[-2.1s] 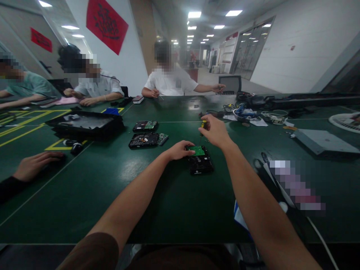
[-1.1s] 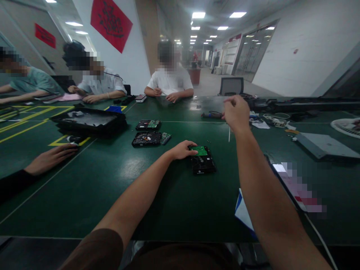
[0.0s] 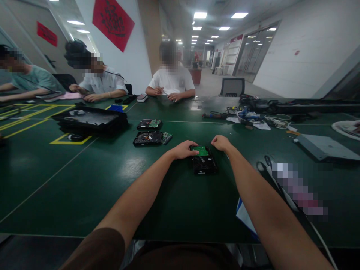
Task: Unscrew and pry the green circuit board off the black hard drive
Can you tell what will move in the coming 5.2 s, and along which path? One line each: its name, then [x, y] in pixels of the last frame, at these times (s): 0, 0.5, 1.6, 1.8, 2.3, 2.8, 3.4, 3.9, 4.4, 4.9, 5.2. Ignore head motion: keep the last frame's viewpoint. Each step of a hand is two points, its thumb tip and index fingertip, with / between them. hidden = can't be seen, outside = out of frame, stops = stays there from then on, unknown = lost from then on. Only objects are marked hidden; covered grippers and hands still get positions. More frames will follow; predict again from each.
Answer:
yellow and black screwdriver: hidden hidden hidden hidden hidden hidden hidden [228, 165] [231, 165] [230, 162] [214, 154]
left hand: [199, 153]/[199, 146] [199, 153]/[199, 146] [186, 145]/[188, 140] [188, 145]/[190, 145] [204, 155]/[192, 145] [217, 171]/[197, 145] [201, 177]/[203, 148] [185, 165]/[199, 146] [206, 168]/[199, 154] [206, 177]/[200, 150] [205, 174]/[202, 150]
right hand: [213, 143]/[212, 144] [213, 145]/[213, 145] [205, 149]/[205, 151] [209, 147]/[209, 148] [214, 152]/[214, 152] [213, 156]/[213, 157] [220, 149]/[220, 149] [214, 153]/[214, 154] [216, 155]/[216, 156] [215, 153]/[215, 155] [209, 154]/[209, 154]

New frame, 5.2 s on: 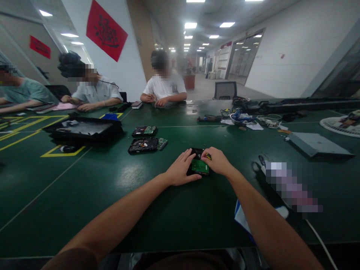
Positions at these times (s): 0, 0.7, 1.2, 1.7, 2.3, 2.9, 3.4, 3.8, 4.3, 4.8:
yellow and black screwdriver: [208, 157] [209, 155] [209, 153] [216, 141] stops
right hand: [203, 157]/[203, 157] [201, 159]/[202, 160] [207, 152]/[205, 150] [214, 143]/[216, 131] stops

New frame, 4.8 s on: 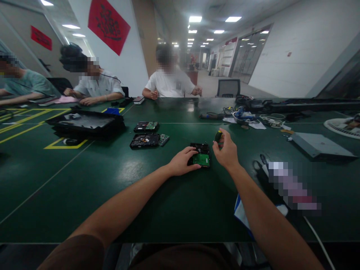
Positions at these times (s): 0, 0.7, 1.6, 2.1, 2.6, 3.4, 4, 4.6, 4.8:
yellow and black screwdriver: [217, 139] [218, 140] [212, 140] [212, 139] [212, 140] [211, 140] [209, 139] stops
right hand: [215, 142]/[220, 128] [215, 141]/[220, 128] [210, 142]/[216, 128] [209, 142]/[216, 129] [209, 142]/[215, 129] [207, 143]/[213, 129] stops

